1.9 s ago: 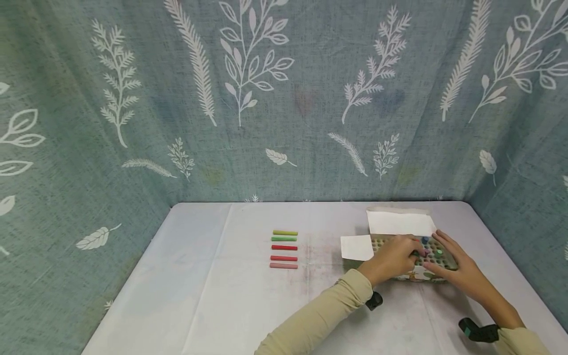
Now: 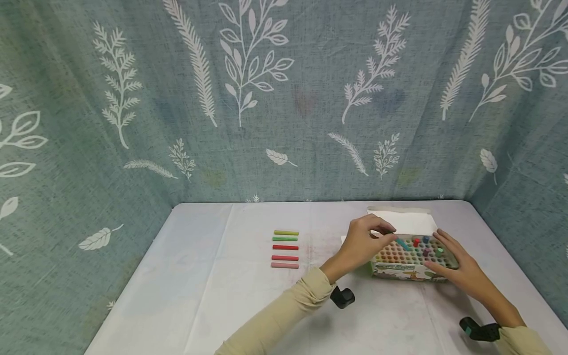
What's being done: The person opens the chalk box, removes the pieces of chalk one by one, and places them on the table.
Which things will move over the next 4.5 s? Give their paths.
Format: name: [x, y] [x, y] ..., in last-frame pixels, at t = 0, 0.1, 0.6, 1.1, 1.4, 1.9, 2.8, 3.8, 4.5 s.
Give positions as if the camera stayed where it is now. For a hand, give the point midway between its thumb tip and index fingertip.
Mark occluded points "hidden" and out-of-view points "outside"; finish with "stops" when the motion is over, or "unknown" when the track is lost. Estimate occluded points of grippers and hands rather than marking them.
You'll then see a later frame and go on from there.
teal chalk stick: [403, 244] [399, 245] [382, 252] [356, 257] [341, 261] [322, 268] [294, 270] [310, 236] [319, 233]
left hand: [384, 234] [380, 236] [360, 244] [334, 252] [319, 257] [300, 263] [272, 266] [290, 233] [301, 231]

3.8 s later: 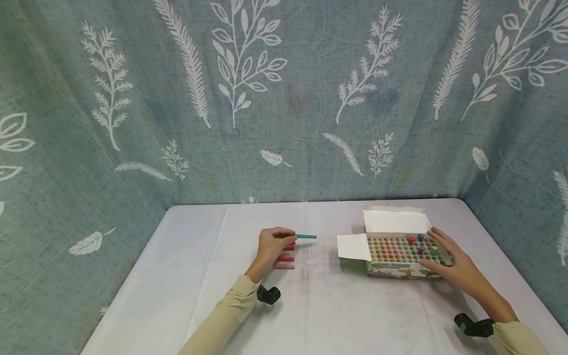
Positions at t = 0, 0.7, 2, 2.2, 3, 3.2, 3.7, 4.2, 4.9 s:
left hand: [286, 234] [297, 231] [339, 218] [350, 219] [386, 226] [394, 229] [403, 237] [404, 238] [407, 233]

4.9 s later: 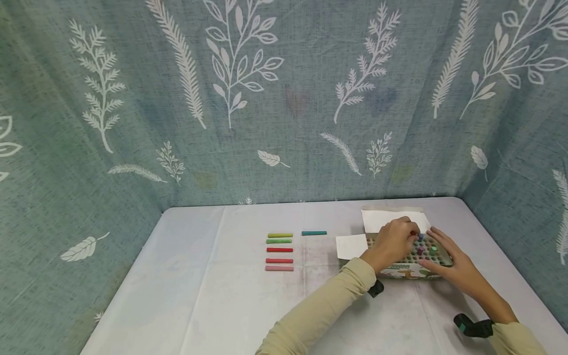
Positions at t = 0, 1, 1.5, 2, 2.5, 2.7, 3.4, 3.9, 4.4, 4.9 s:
red chalk stick: [414, 238] [406, 233] [396, 226] [383, 223] [367, 223] [360, 226] [335, 232] [322, 234] [314, 238] [316, 241]
left hand: [406, 234] [396, 222] [381, 218] [365, 219] [347, 219] [340, 220] [315, 227] [304, 231] [298, 234] [299, 238]

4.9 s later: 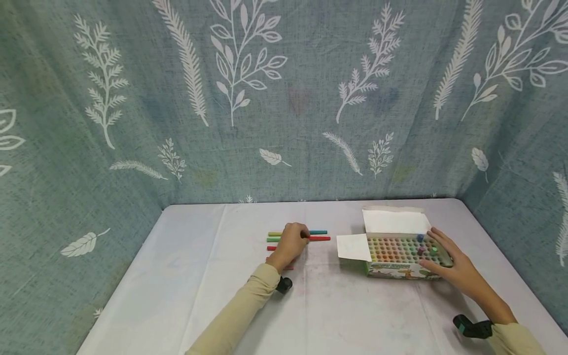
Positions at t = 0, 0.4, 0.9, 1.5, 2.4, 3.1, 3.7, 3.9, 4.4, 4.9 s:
purple chalk stick: [420, 251] [420, 251] [420, 251] [420, 251] [420, 251] [422, 250] [428, 244] [425, 243] [410, 244] [396, 238]
left hand: [300, 237] [303, 231] [339, 224] [375, 228] [414, 248] [414, 249] [419, 238] [414, 235] [394, 232] [376, 230]

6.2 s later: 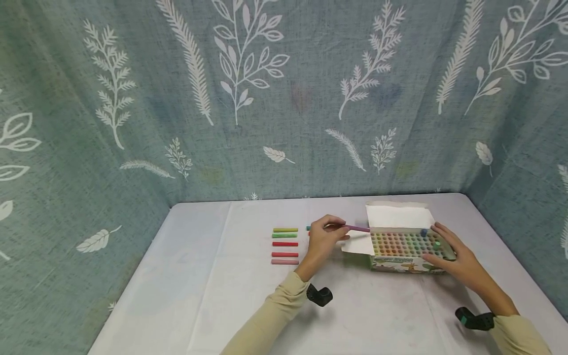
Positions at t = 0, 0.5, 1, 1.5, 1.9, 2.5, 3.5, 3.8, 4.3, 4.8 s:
purple chalk stick: [359, 229] [343, 230] [332, 232] [327, 235] [327, 239] [326, 242] stops
left hand: [337, 226] [322, 226] [311, 229] [304, 232] [306, 234] [306, 240] [304, 240] [308, 234] [326, 227] [348, 225]

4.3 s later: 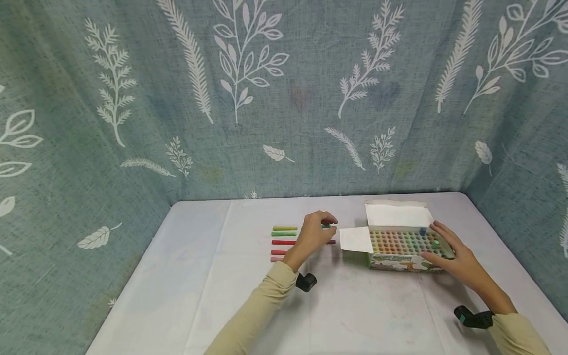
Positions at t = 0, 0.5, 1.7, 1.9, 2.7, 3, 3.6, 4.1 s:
left hand: [326, 225] [346, 223] [407, 233] [420, 235] [427, 244] [427, 244] [429, 236] [427, 233]

